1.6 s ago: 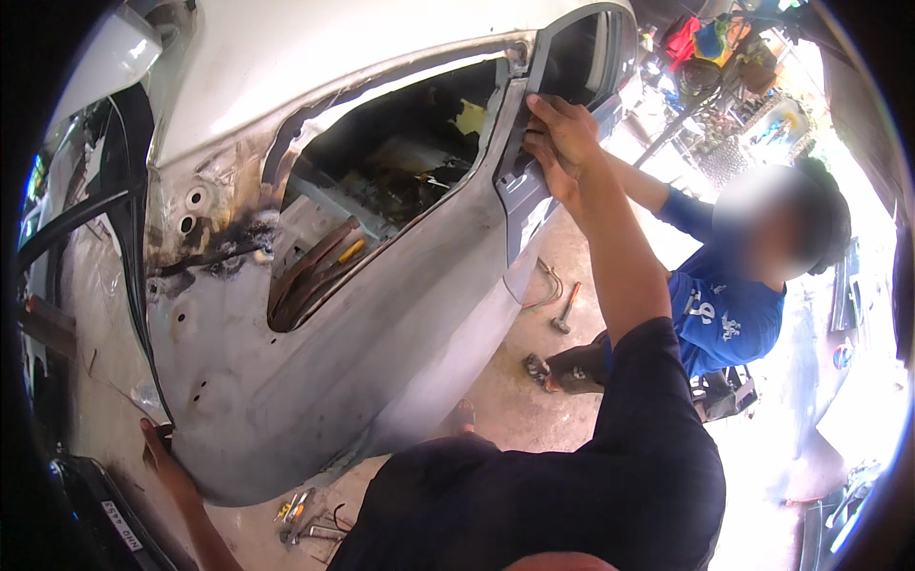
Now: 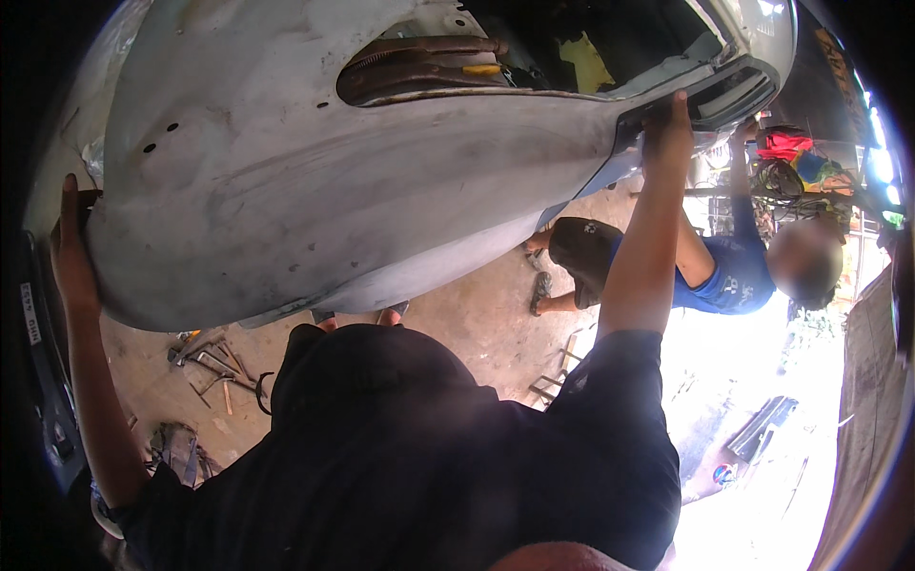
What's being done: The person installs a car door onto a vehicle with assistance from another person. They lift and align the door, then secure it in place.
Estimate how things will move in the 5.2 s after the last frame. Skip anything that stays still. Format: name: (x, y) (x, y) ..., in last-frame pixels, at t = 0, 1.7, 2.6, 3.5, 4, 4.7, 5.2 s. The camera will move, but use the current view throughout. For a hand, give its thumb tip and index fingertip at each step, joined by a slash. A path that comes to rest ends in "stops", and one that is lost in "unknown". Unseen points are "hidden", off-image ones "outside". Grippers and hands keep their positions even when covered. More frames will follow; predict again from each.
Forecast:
silver-blue car door: (701, 131) (642, 144) (631, 135) (625, 126) (616, 113) stops
grey primed quarter panel: (372, 178) (349, 155) (339, 123) (374, 121) (575, 199) stops
left hand: (70, 186)/(96, 195) (59, 194)/(64, 183) (69, 148)/(89, 174) unknown
right hand: (672, 93)/(658, 93) (644, 100)/(656, 97) (617, 88)/(657, 93) (619, 111)/(654, 106) (585, 186)/(628, 150) (625, 288)/(629, 275) (598, 301)/(599, 293)

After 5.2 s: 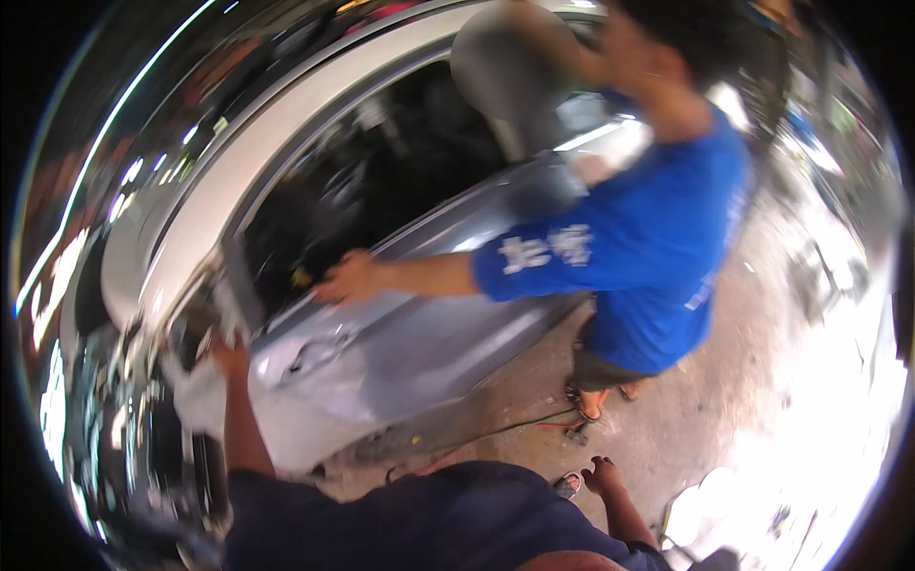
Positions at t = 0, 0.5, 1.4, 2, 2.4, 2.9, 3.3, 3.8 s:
silver-blue car door: (415, 257) (415, 257) (427, 291) (431, 290) (429, 285) (419, 285) (428, 315) (455, 374)
grey primed quarter panel: (272, 421) (241, 390) (253, 382) (254, 388) (257, 385) (256, 383) (257, 379) (259, 376)
left hand: (236, 327)/(216, 323) (229, 287)/(236, 284) (256, 275)/(266, 281) (254, 275)/(267, 269) (251, 277)/(264, 267) (246, 279)/(265, 267) (251, 275)/(268, 267) (258, 270)/(268, 259)
right hand: (584, 472)/(596, 459) (536, 445)/(544, 428) (296, 314)/(301, 297) (297, 310)/(306, 300) (299, 310)/(307, 300) (292, 316)/(304, 304) (294, 356)/(307, 345) (254, 462)/(289, 443)

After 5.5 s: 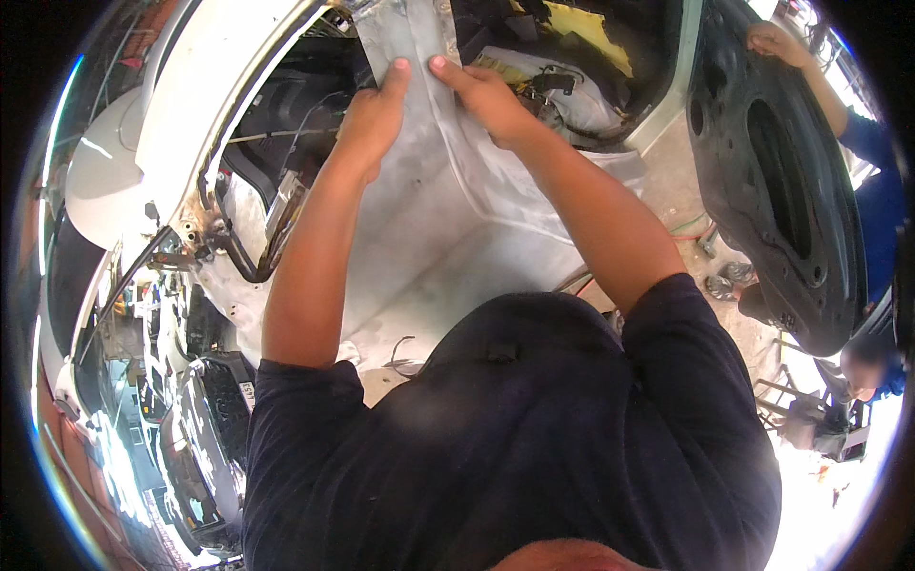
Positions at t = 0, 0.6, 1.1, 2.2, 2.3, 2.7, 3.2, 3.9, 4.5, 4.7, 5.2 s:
silver-blue car door: (772, 178) (772, 178) (772, 178) (772, 178) (772, 178) (772, 178) (772, 178) (772, 178) (772, 178) (752, 170) (672, 115)
grey primed quarter panel: (400, 250) (402, 252) (399, 251) (400, 238) (397, 240) (407, 246) (409, 224) (411, 212) (405, 212) (403, 211) (396, 213)
left hand: (406, 54)/(394, 89) (404, 49)/(383, 86) (395, 45)/(381, 79) (371, 32)/(360, 66) (373, 33)/(359, 68) (401, 33)/(336, 25) (414, 31)/(346, 28) (421, 34)/(346, 37) (378, 26)/(342, 27) (375, 28)/(350, 25) (381, 25)/(391, 31)
right hand: (430, 60)/(436, 87) (423, 52)/(440, 74) (432, 47)/(441, 70) (409, 35)/(420, 59) (413, 34)/(422, 58) (428, 40)/(448, 58) (429, 100)/(455, 55) (427, 118)/(437, 52) unknown

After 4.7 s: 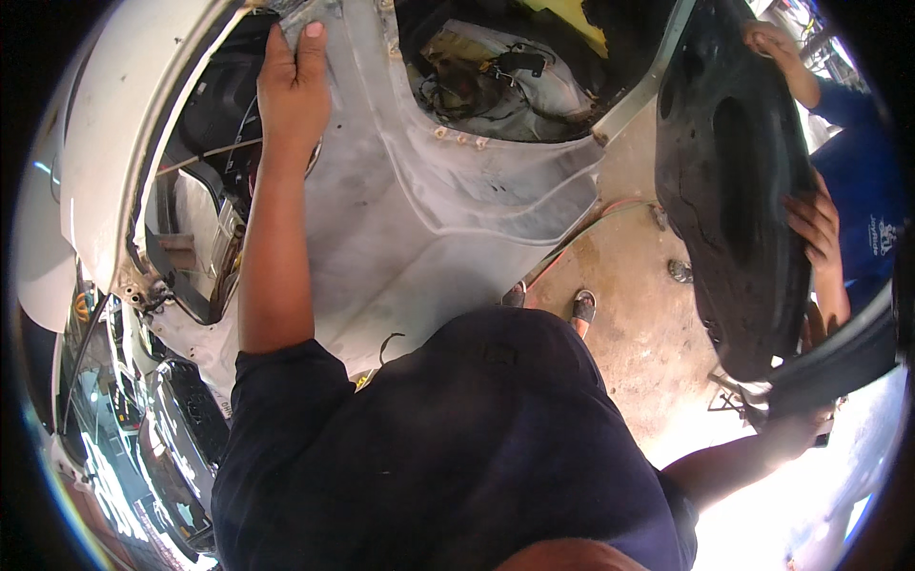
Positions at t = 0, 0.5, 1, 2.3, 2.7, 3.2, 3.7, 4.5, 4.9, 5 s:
silver-blue car door: (736, 186) (656, 120) (582, 73) (608, 68) (595, 66) (593, 70) (596, 59) (584, 64) (575, 66) (568, 71)
grey primed quarter panel: (357, 250) (345, 255) (334, 265) (388, 246) (391, 253) (394, 256) (396, 247) (322, 262) (333, 237) (334, 244)
left hand: (315, 28)/(287, 22) (322, 23)/(337, 28) (327, 18)/(337, 29) (296, 393)/(315, 380) (308, 380)/(312, 366) (303, 383)/(308, 366) (308, 383)/(310, 366) (313, 126)/(295, 104) (349, 27)/(350, 37) (349, 28)/(353, 38)
right hand: (842, 393)/(842, 332) (551, 202)/(561, 156) (436, 103)/(446, 88) (451, 82)/(467, 65) (447, 101)/(461, 83) (438, 107)/(457, 88) (442, 96)/(465, 85) (426, 114)/(443, 97) (409, 129)/(427, 74) (405, 117)/(426, 55)

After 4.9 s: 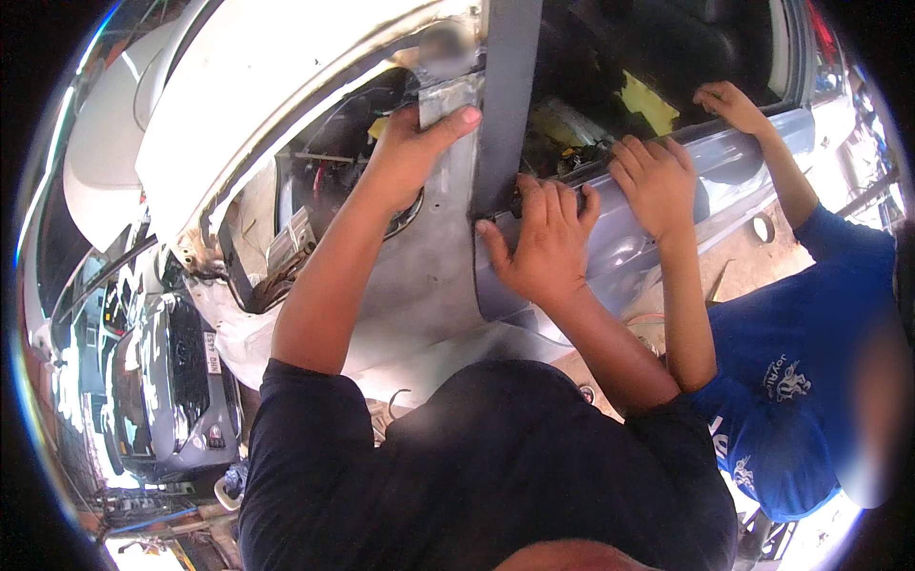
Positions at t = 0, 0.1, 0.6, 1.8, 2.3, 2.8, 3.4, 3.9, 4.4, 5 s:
silver-blue car door: (650, 200) (643, 204) (628, 210) (633, 269) stops
grey primed quarter panel: (400, 300) (400, 307) (401, 317) (389, 310) (433, 355) (458, 367) (390, 305) (390, 324) (386, 324) (384, 315)
left hand: (475, 112)/(470, 112) (475, 113)/(472, 116) (472, 105)/(463, 106) (458, 37)/(442, 38) (446, 22)/(428, 14) (427, 17)/(402, 3) (417, 24)/(396, 8) (402, 32)/outside (382, 27)/outside (381, 24)/(361, 10)
right hand: (493, 224)/(526, 179) (495, 214)/(531, 163) (475, 135)/(509, 83) (535, 366)/(529, 365) (575, 328)/(574, 327) (624, 314)/(629, 310) (669, 326)/(671, 326) (674, 304)/(674, 308) (680, 306)/(680, 309) (664, 327)/(677, 328)

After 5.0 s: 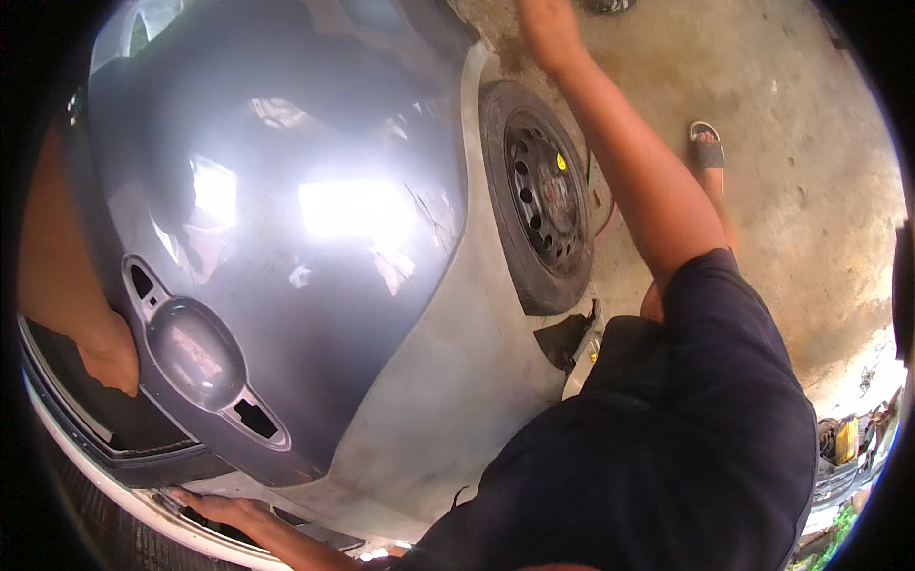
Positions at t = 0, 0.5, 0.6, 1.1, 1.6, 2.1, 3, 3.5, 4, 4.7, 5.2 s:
silver-blue car door: (236, 221) (236, 221) (236, 221) (236, 221) (236, 221) (236, 221) (236, 221) (236, 221) (96, 219) (110, 242) (56, 304)
grey primed quarter panel: (415, 435) (406, 448) (399, 445) (398, 455) (393, 460) (380, 478) (379, 501) (372, 462) (355, 475) (338, 521) (344, 504)
left hand: (173, 493)/(176, 472) (168, 486)/(169, 463) (167, 485)/(166, 463) (166, 474)/(169, 454) (164, 463)/(176, 440) (164, 456)/(178, 438) (172, 447)/(185, 419) (160, 439)/(171, 396) (167, 434)/(183, 424) (189, 449)/(212, 430) (192, 442)/(211, 424)
right hand: outside (439, 79)/(455, 21) (401, 119)/(417, 53) (363, 281)/(336, 196) (347, 282)/(317, 198) (360, 292)/(325, 229) (297, 545)/(238, 541) (216, 436)/(156, 407) (208, 403)/(178, 361) (234, 440)/(202, 378) (175, 421)/(129, 396)

